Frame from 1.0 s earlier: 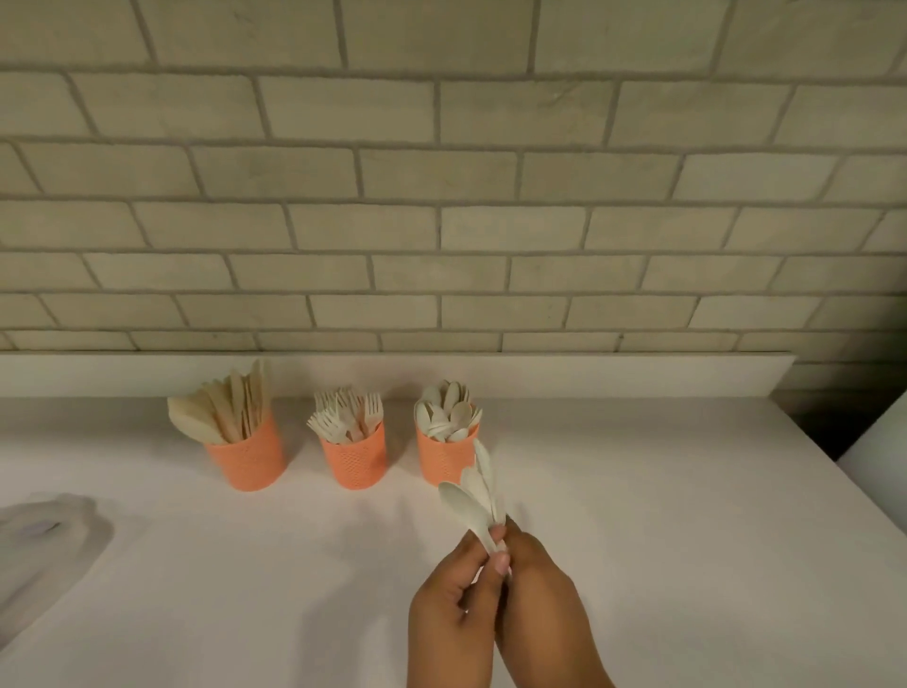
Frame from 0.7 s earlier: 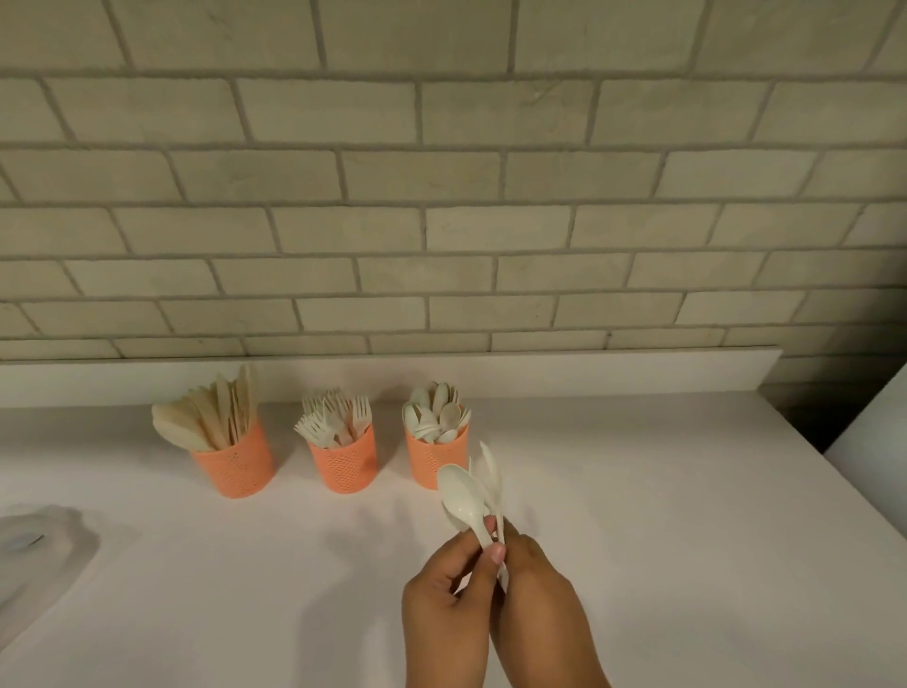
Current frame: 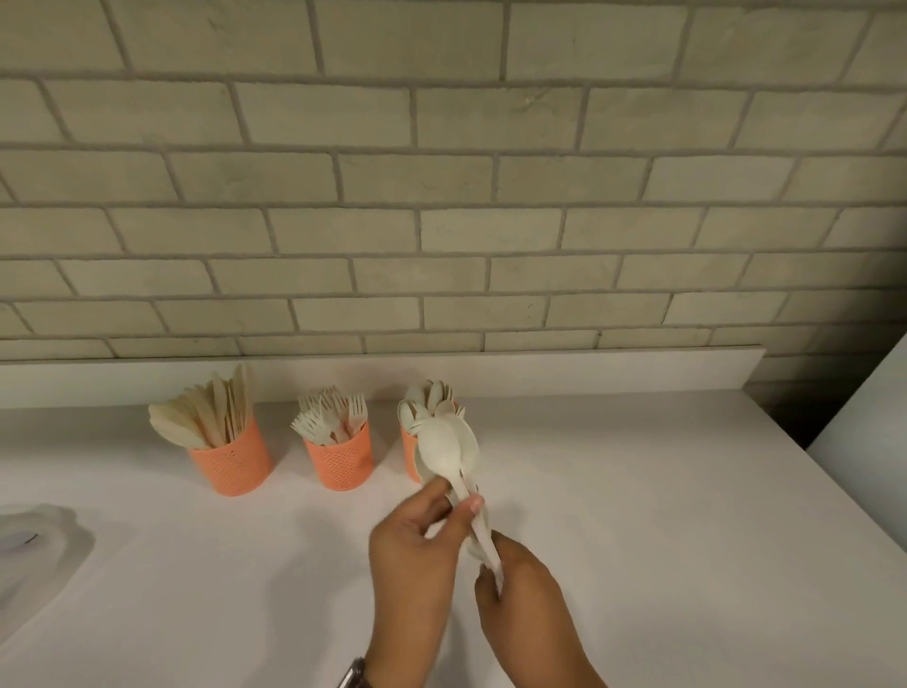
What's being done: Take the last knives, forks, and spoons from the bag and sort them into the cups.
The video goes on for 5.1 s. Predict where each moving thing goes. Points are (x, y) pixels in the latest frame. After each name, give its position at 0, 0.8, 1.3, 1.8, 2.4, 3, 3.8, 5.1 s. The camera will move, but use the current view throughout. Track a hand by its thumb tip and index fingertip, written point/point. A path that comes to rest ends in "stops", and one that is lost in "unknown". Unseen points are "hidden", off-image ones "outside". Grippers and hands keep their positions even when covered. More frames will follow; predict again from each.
bunch of white plastic spoons: (456, 477) (418, 345) (415, 361) (438, 395) hidden hidden hidden hidden
bunch of white plastic forks: (482, 536) (539, 514) (536, 512) (527, 517) (524, 513) (504, 493) (281, 467) (350, 412)
left hand: (483, 505)/(476, 476) (427, 351)/(428, 348) (418, 367)/(425, 356) (441, 402)/(431, 397) (429, 418)/(419, 369) (388, 460)/(398, 437) (119, 560)/(140, 542) (125, 577)/(146, 560)
right hand: (483, 560)/(463, 526) (535, 532)/(529, 547) (531, 529)/(527, 549) (520, 536)/(511, 537) (517, 528)/(504, 530) (501, 514)/(503, 537) (280, 473)/(254, 470) (336, 406)/(346, 416)

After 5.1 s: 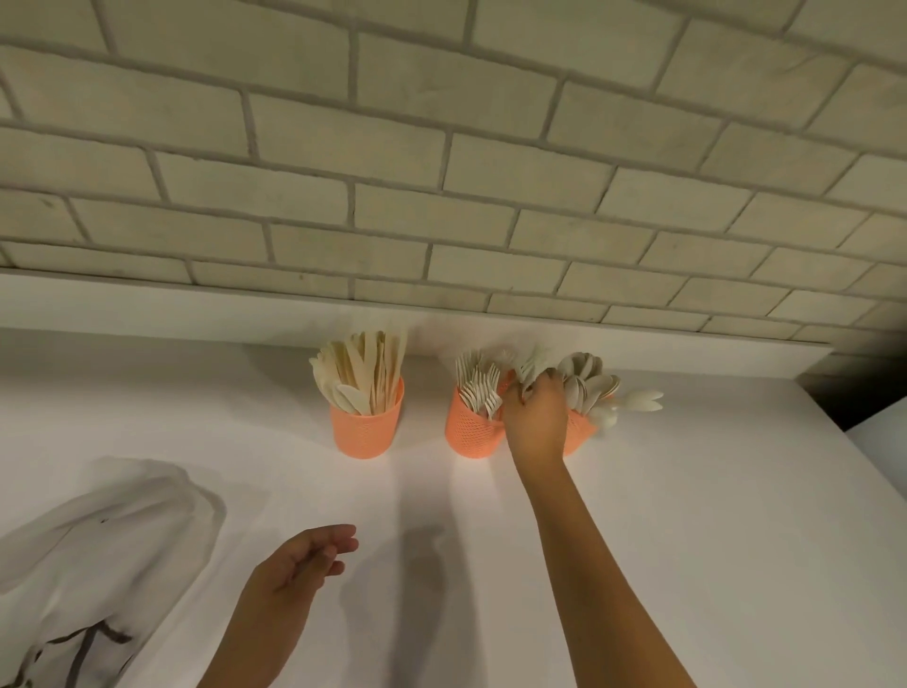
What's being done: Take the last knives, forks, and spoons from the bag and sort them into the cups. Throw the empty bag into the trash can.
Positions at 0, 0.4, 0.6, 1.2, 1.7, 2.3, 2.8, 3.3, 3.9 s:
translucent plastic bag with black print: (92, 589) (92, 589) (92, 589) (92, 589) (92, 589) (108, 588) (335, 664) outside outside
left hand: (326, 551)/(353, 535) (327, 555)/(356, 540) (332, 558)/(361, 543) (333, 553)/(356, 538) (84, 649)/(113, 617) outside outside outside outside
right hand: (512, 375)/(515, 386) (495, 395)/(498, 388) (502, 398)/(510, 415) (508, 413)/(519, 396) (372, 570)/(373, 541) outside/(19, 560) outside/(305, 629) outside outside

